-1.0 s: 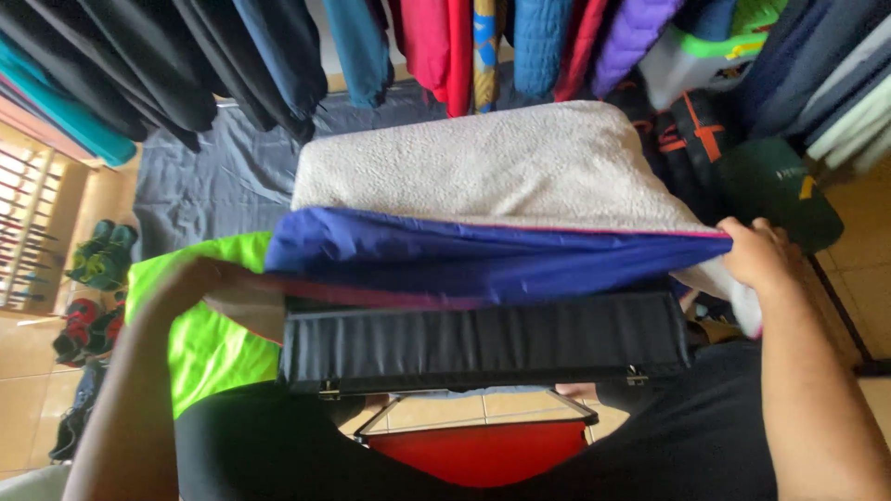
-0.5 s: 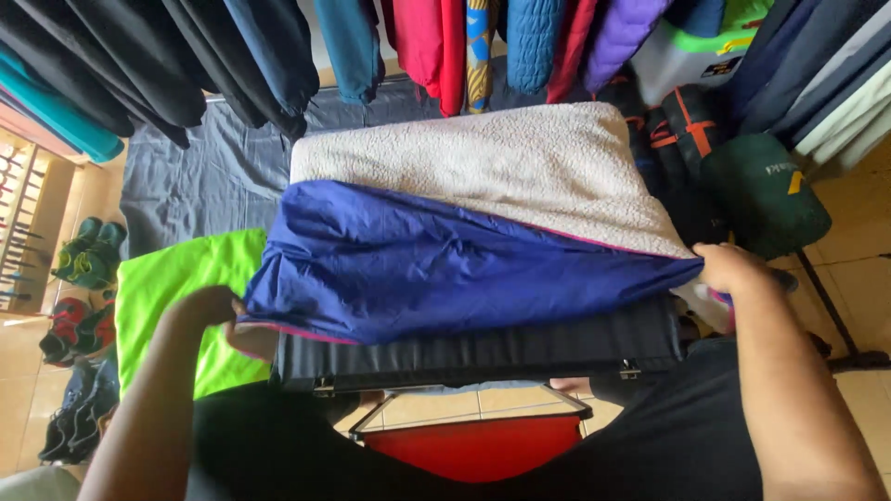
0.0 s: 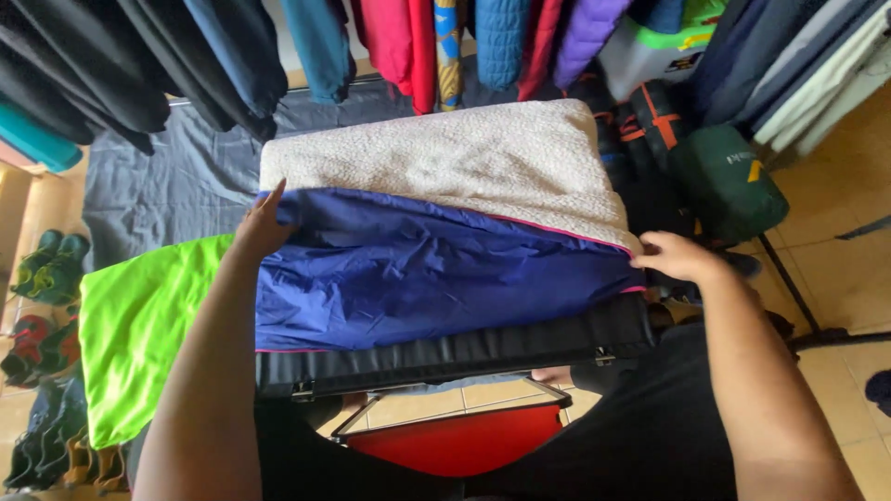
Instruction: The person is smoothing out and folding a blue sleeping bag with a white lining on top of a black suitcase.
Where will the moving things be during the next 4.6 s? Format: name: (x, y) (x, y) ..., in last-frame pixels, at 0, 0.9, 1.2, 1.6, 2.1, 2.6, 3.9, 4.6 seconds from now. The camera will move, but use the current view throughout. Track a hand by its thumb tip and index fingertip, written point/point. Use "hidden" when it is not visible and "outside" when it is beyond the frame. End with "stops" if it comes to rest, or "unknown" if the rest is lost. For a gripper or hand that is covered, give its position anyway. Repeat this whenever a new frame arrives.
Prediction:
left hand: (297, 227)/(285, 180) (219, 335)/(229, 329) (142, 185)/(118, 204) (265, 366)/(252, 336) (262, 295)/(264, 294) (280, 326)/(269, 304) (283, 300)/(280, 297) (354, 346)/(352, 323)
right hand: (629, 265)/(632, 250) (700, 281)/(693, 268) (736, 192)/(735, 151) (663, 319)/(654, 259) (674, 233)/(665, 220) (615, 318)/(614, 261) (636, 236)/(635, 229) (606, 283)/(620, 245)

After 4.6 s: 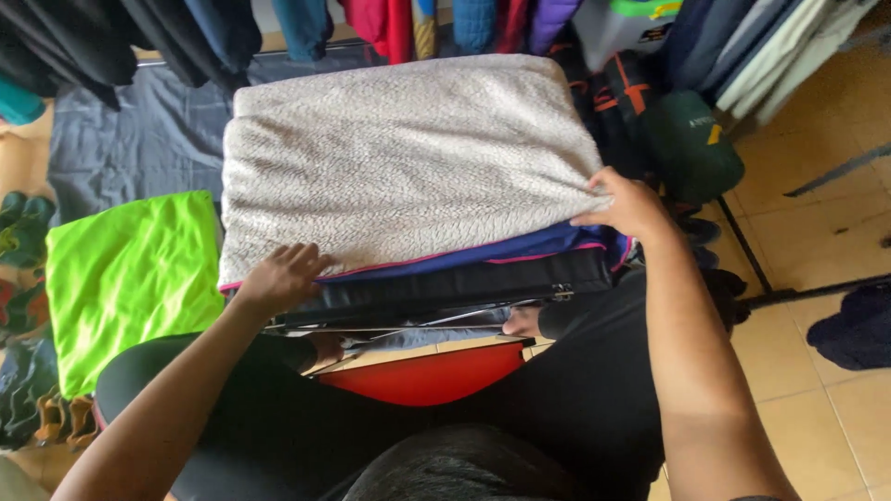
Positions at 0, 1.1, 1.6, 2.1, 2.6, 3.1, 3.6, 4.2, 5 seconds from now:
blue sleeping bag with white fleece lining: (411, 170) (412, 165) (411, 153) (408, 155) (415, 157) (407, 155) (408, 147) (420, 141) (420, 163)
left hand: (331, 283)/(330, 262) (314, 272)/(327, 246) (264, 252)/(270, 251) (270, 251)/(256, 207) (259, 238)/(254, 227) (258, 240)/(248, 230) (214, 212)/(205, 211) (270, 244)/(272, 222) (157, 252)/(183, 251)
right hand: (572, 224)/(587, 189) (560, 258)/(556, 238) (596, 198)/(593, 191) (597, 199)/(596, 185) (685, 168)/(692, 145) (614, 249)/(610, 225) (528, 216)/(517, 204) (657, 175)/(645, 154) (646, 245)/(621, 224)

